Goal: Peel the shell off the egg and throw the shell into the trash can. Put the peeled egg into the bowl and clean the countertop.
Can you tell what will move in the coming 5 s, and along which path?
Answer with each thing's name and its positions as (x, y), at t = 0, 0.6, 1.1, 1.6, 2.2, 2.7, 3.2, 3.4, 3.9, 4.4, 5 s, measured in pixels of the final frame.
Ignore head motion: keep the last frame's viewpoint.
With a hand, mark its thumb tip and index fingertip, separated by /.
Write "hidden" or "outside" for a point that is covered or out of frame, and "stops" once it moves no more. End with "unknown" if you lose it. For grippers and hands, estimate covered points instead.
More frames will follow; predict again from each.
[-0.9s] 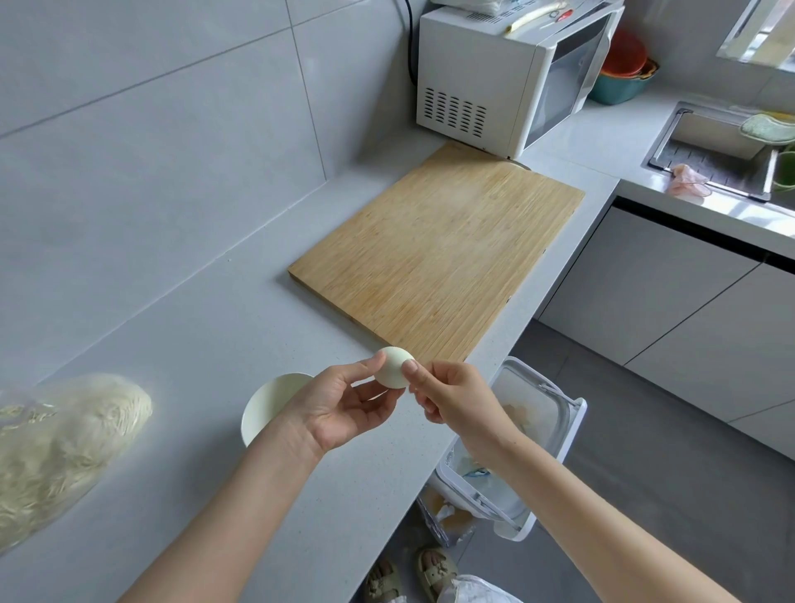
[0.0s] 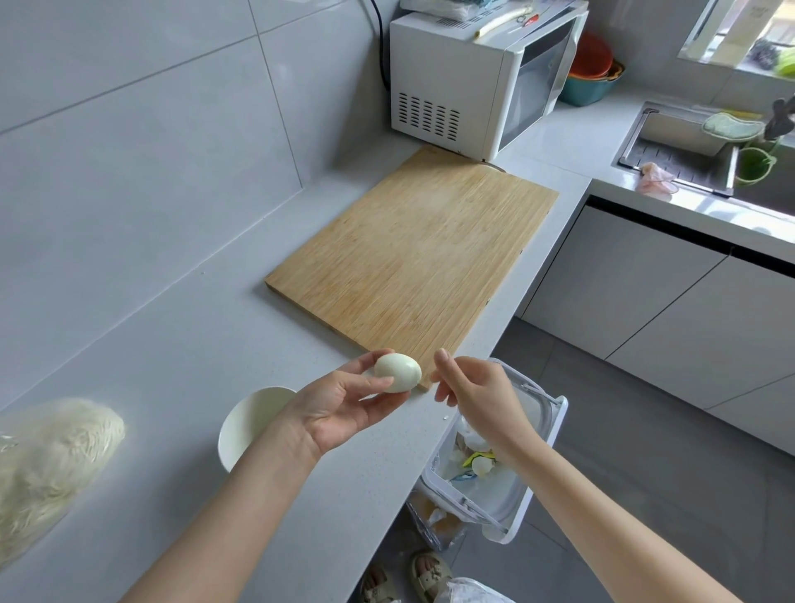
white boiled egg: (397, 372) (405, 371) (407, 364) (420, 368) (427, 377) (414, 377) (275, 424) (280, 437) (268, 423) stops
small eggshell fragments: hidden hidden hidden hidden hidden hidden (346, 403) (346, 403) hidden hidden (442, 420)
left hand: (396, 386)/(400, 357) (408, 361)/(419, 363) (398, 337)/(411, 344) (411, 340)/(436, 367) (427, 348)/(452, 393) (414, 360)/(426, 379) (286, 432)/(268, 419) (275, 437)/(273, 423) (314, 418)/(330, 396) (359, 454)/(331, 419) (443, 446)/(429, 418)
right hand: (433, 350)/(427, 385) (420, 361)/(417, 360) (411, 372)/(412, 362) (450, 345)/(442, 370) (448, 348)/(447, 378) (454, 406)/(453, 401) (378, 401)/(373, 408) (372, 408)/(367, 398) (357, 397)/(329, 380) (442, 424)/(403, 411) (490, 413)/(473, 402)

